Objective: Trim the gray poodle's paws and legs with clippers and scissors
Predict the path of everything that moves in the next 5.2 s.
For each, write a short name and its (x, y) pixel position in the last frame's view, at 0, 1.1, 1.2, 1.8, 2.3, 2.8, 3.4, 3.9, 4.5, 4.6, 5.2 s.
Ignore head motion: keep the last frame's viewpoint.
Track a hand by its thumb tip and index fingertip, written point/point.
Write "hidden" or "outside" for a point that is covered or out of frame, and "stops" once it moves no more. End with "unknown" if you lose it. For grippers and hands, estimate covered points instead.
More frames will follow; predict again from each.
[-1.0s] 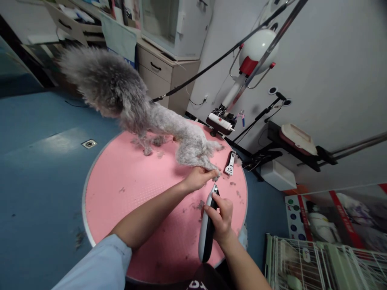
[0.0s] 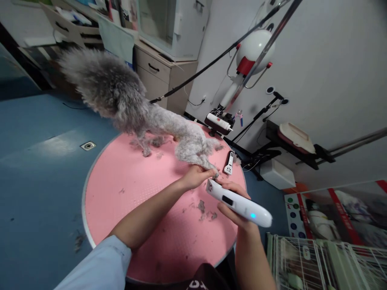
white and black electric clipper: (238, 204) (234, 195) (232, 195) (225, 195) (228, 186) (214, 182) (215, 181) (215, 183) (219, 186) (218, 186) (220, 189)
gray poodle: (144, 113) (149, 114) (147, 111) (155, 114) (158, 115) stops
left hand: (219, 171)/(219, 172) (210, 164)/(210, 163) (201, 152)/(202, 156) (197, 156)/(197, 158) (196, 161)/(194, 161) (191, 167)/(187, 163) stops
right hand: (221, 203)/(224, 187) (237, 189)/(227, 186) (228, 189)/(222, 186) (217, 195)/(220, 186) (218, 189)/(222, 180) (216, 177)/(210, 178) (217, 177)/(210, 178) (214, 179)/(211, 178) (211, 184)/(213, 179) (211, 186)/(214, 180) (211, 187)/(217, 180)

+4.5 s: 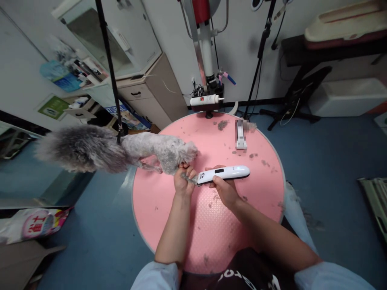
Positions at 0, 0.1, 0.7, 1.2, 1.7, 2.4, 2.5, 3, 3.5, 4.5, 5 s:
white and black electric clipper: (223, 173) (221, 175) (224, 177) (221, 172) (218, 171) (220, 173) (220, 172) (229, 177) (223, 179) (219, 198) (203, 199)
left hand: (187, 169)/(181, 168) (187, 170)/(181, 168) (187, 169)/(180, 168) (183, 169)/(177, 170) (186, 170)/(180, 170) (189, 171)/(182, 169) (188, 170)/(181, 169) (182, 170)/(176, 169) (182, 169)/(176, 172) (184, 160)/(190, 165) (207, 170)/(214, 170)
right hand: (212, 177)/(215, 169) (212, 179)/(215, 170) (212, 180)/(217, 169) (217, 169)/(216, 169) (217, 163)/(215, 172) (217, 166)/(215, 171) (216, 168)/(215, 168) (218, 185)/(219, 173) (216, 189)/(214, 173) (217, 190)/(215, 191) (203, 206)/(199, 202)

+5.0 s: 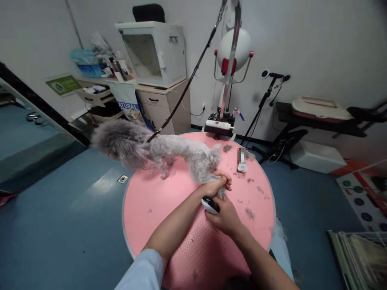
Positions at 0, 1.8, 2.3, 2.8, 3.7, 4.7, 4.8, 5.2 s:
white and black electric clipper: (210, 205) (218, 225) (218, 222) (218, 222) (220, 222) (209, 216) (205, 215) (207, 223)
gray poodle: (154, 147) hidden hidden (148, 142) (145, 142) stops
right hand: (209, 212)/(206, 207) (212, 215)/(217, 212) (211, 211)/(216, 206) (208, 216)/(212, 206) (222, 205)/(214, 211) (214, 201)/(208, 196) (210, 201)/(205, 196) (211, 207)/(206, 201)

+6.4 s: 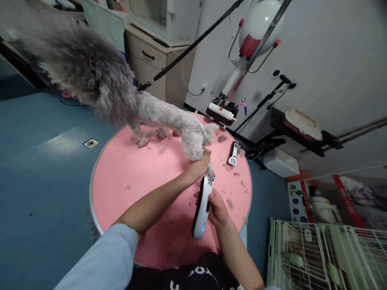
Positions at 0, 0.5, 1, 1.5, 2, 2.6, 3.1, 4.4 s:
white and black electric clipper: (202, 207) (193, 200) (206, 204) (205, 201) (210, 200) (210, 202) (207, 201) (209, 204)
right hand: (209, 194)/(202, 188) (205, 194)/(202, 183) (205, 195)/(211, 186) (202, 193)/(210, 182) (206, 194)/(213, 180) (205, 194)/(212, 183) (203, 193)/(210, 183) (206, 193)/(208, 183)

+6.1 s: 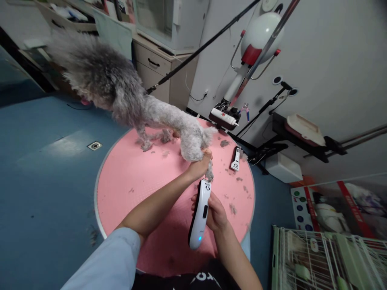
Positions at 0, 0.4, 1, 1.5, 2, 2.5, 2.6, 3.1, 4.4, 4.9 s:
white and black electric clipper: (200, 213) (201, 209) (206, 216) (204, 213) (203, 208) (212, 213) (209, 209) (214, 231) (230, 177) (231, 183)
gray poodle: (141, 107) (142, 107) (143, 108) (142, 106) (144, 107) (142, 108) (140, 108) (148, 107) (166, 110) (164, 110)
left hand: (212, 149)/(209, 160) (212, 149)/(210, 160) (212, 153)/(213, 167) (213, 152)/(215, 170) (214, 153)/(216, 171) (212, 150)/(214, 167) (204, 147)/(211, 160) (198, 146)/(202, 153) (201, 150)/(196, 157) (200, 152)/(195, 158)
right hand: (206, 197)/(201, 192) (208, 194)/(202, 187) (209, 199)/(202, 195) (209, 198)/(204, 191) (212, 196)/(206, 188) (215, 194)/(206, 190) (211, 193)/(207, 190) (225, 228)/(225, 220) (229, 175)/(224, 172) (229, 177)/(224, 176)

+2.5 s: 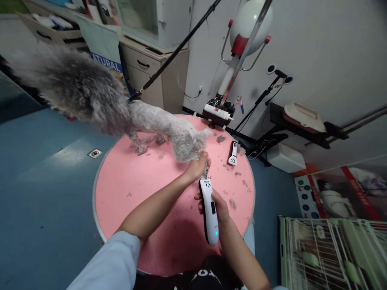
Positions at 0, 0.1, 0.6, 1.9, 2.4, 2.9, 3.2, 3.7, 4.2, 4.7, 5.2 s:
white and black electric clipper: (209, 211) (206, 207) (212, 228) (224, 174) (226, 180) (229, 183) (231, 185) (233, 190) (233, 174) (233, 179) (234, 183)
gray poodle: (126, 113) (125, 113) (131, 112) (148, 113) (146, 113) (149, 115) (148, 116) (146, 115) stops
left hand: (204, 148)/(208, 165) (196, 146)/(204, 158) (189, 146)/(194, 152) (192, 150)/(187, 157) (191, 152)/(187, 158) (191, 154)/(187, 158) (193, 154)/(189, 159) (194, 151)/(190, 158) (194, 153)/(191, 155) stops
right hand: (210, 192)/(202, 188) (206, 192)/(203, 189) (223, 225)/(223, 216) (223, 172)/(219, 169) (223, 174)/(219, 173) (226, 176)/(221, 175) (227, 177)/(223, 176) (223, 186)/(227, 179) (232, 171)/(226, 170) (230, 175)/(226, 171) (222, 182)/(226, 174)

